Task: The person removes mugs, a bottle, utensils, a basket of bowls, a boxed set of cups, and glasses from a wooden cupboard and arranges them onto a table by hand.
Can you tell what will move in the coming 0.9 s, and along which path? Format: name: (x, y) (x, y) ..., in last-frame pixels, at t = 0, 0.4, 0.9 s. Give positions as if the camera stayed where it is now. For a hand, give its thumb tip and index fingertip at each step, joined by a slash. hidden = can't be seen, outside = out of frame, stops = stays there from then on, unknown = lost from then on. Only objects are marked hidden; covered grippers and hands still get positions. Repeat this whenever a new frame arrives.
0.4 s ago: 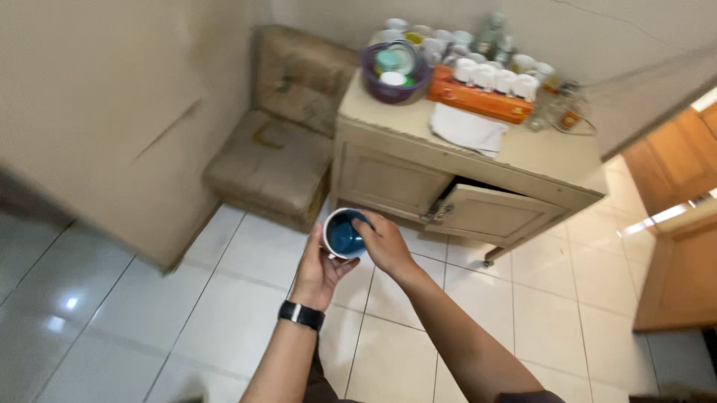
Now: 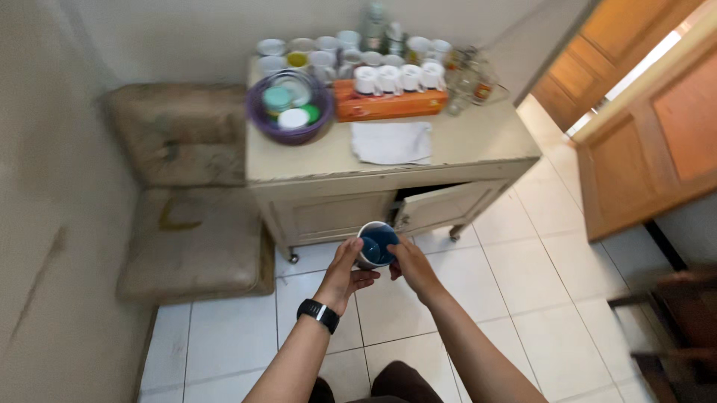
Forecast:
white mug with blue interior: (376, 245) (444, 172) (464, 141)
left hand: (359, 241)/(362, 239) (381, 184)/(380, 189) (366, 167)/(347, 168)
right hand: (392, 245)/(385, 249) (459, 174)/(453, 178) (472, 141)/(468, 143)

